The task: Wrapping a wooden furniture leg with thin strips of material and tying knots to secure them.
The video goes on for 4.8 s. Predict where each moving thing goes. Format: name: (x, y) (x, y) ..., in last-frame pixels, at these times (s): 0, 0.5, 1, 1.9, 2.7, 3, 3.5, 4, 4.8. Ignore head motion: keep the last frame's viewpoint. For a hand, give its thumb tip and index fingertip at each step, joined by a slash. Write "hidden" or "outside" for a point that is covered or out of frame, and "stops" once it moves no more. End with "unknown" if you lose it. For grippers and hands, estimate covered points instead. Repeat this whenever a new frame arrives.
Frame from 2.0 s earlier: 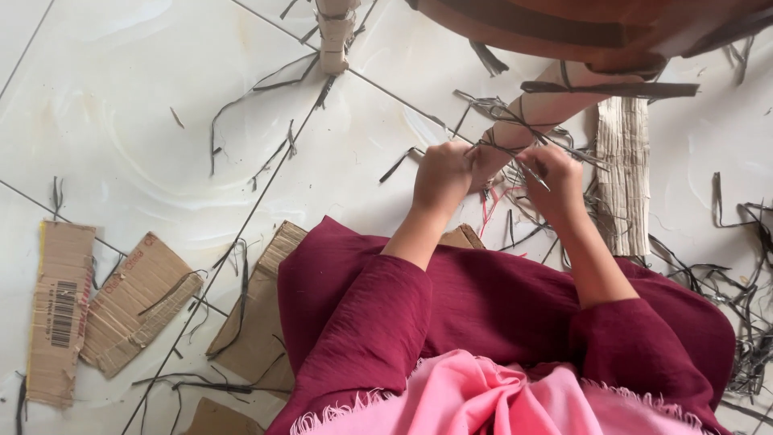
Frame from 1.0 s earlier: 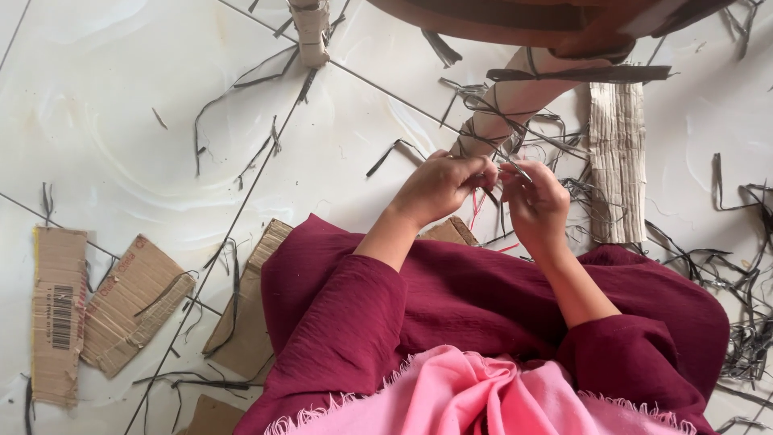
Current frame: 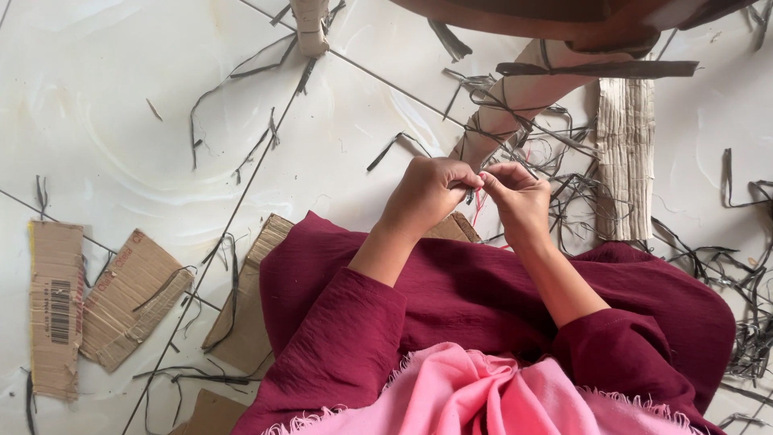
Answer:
dark raffia tie strip: (476, 185) (479, 188) (483, 187) (476, 170) (482, 146) (483, 153) (479, 156) (473, 160) (467, 146)
left hand: (468, 187)/(479, 185) (469, 197)/(483, 199) (472, 198)/(486, 200) (448, 163)/(460, 155) (460, 139)/(474, 142) (454, 127)/(460, 129) (480, 171)/(479, 148) (480, 167)/(484, 156) (480, 154)/(479, 153)
right hand: (479, 173)/(487, 169) (492, 163)/(490, 168) (484, 177)/(485, 169) (494, 188)/(490, 188) (511, 165)/(508, 154) (499, 170)/(490, 170) (489, 167)/(483, 168) (483, 179)/(478, 163) (482, 154)/(477, 158)

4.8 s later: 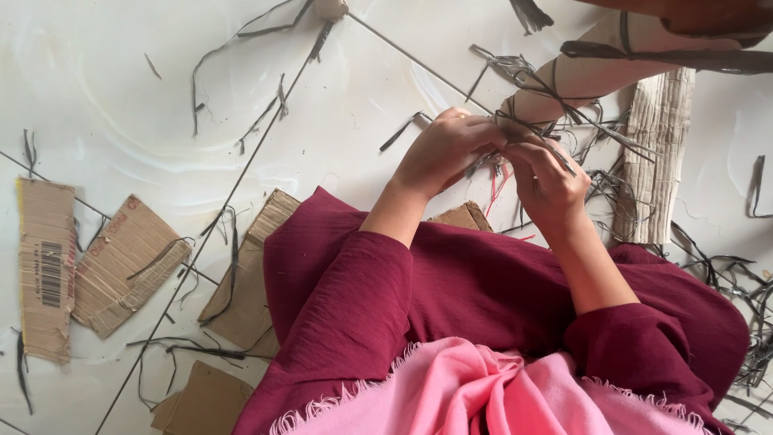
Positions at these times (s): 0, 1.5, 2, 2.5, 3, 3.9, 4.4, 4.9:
bent dark raffia strip: (419, 115) (419, 115) (420, 109) (432, 137) (507, 166) (484, 130) (490, 149) (502, 158)
left hand: (505, 146)/(505, 144) (492, 147)/(465, 118) (447, 168)/(436, 153) (454, 207)/(457, 192) (453, 148)/(452, 151) (477, 119)/(486, 119) (480, 157)/(477, 157) (494, 176)/(492, 173)
right hand: (511, 145)/(504, 149) (500, 143)/(500, 148) (538, 149)/(559, 126) (479, 201)/(464, 170) (570, 191)/(563, 183) (549, 132)/(547, 144) (523, 141)/(521, 155) (532, 152)/(540, 153)

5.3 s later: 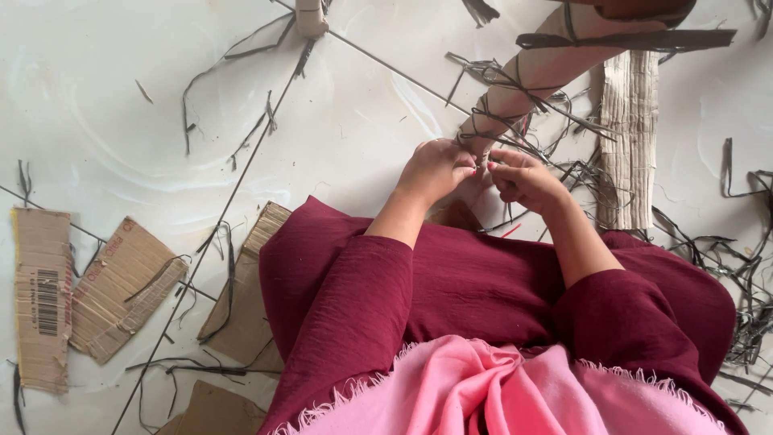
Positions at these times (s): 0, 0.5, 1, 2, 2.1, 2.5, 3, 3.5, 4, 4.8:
bent dark raffia strip: (482, 161) (491, 157) (493, 149) (499, 173) (500, 173) (499, 178) (492, 168) (489, 167) (486, 160) (472, 157)
left hand: (472, 170)/(469, 167) (487, 172)/(488, 170) (484, 174)/(491, 169) (473, 174)/(486, 173) (474, 175)/(485, 174) (474, 183)/(486, 183) (477, 180)/(490, 177) (487, 168)/(494, 167) (485, 169)/(483, 164) (465, 156)/(459, 152)
right hand: (491, 164)/(487, 147) (503, 143)/(501, 139) (501, 123)/(506, 114) (518, 147)/(518, 142) (513, 155)/(512, 151) (494, 152)/(489, 145) (496, 156)/(497, 148) (490, 175)/(488, 184) (491, 169)/(490, 160) (484, 160)/(472, 182)

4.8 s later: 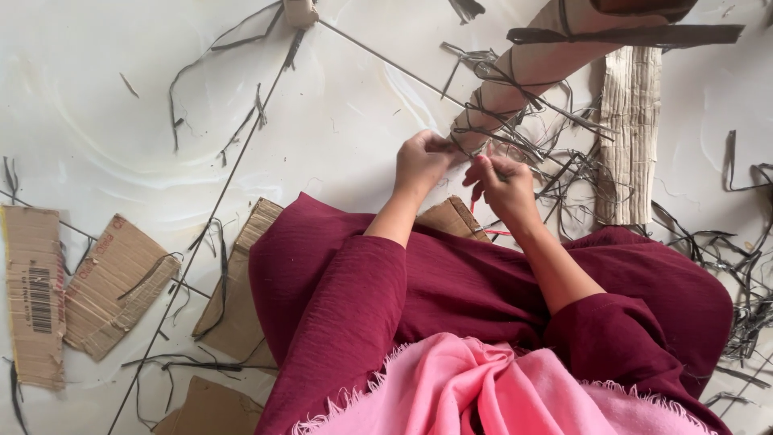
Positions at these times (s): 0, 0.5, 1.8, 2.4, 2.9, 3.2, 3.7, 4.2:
bent dark raffia strip: (466, 151) (464, 144) (457, 161) (460, 149) (467, 152) (465, 149) (467, 151) (464, 135)
left hand: (459, 150)/(453, 146) (446, 132)/(442, 133) (465, 155)/(463, 148) (466, 158)/(459, 161) (462, 149)/(463, 150) (457, 143)/(453, 155) (454, 139)/(454, 140) (434, 149)/(428, 134)
right hand: (477, 154)/(465, 176) (503, 145)/(492, 157) (465, 158)/(472, 156) (477, 157)/(478, 152) (477, 156)/(488, 145) (468, 163)/(484, 144) (481, 162)/(477, 161) (570, 142)/(584, 127)

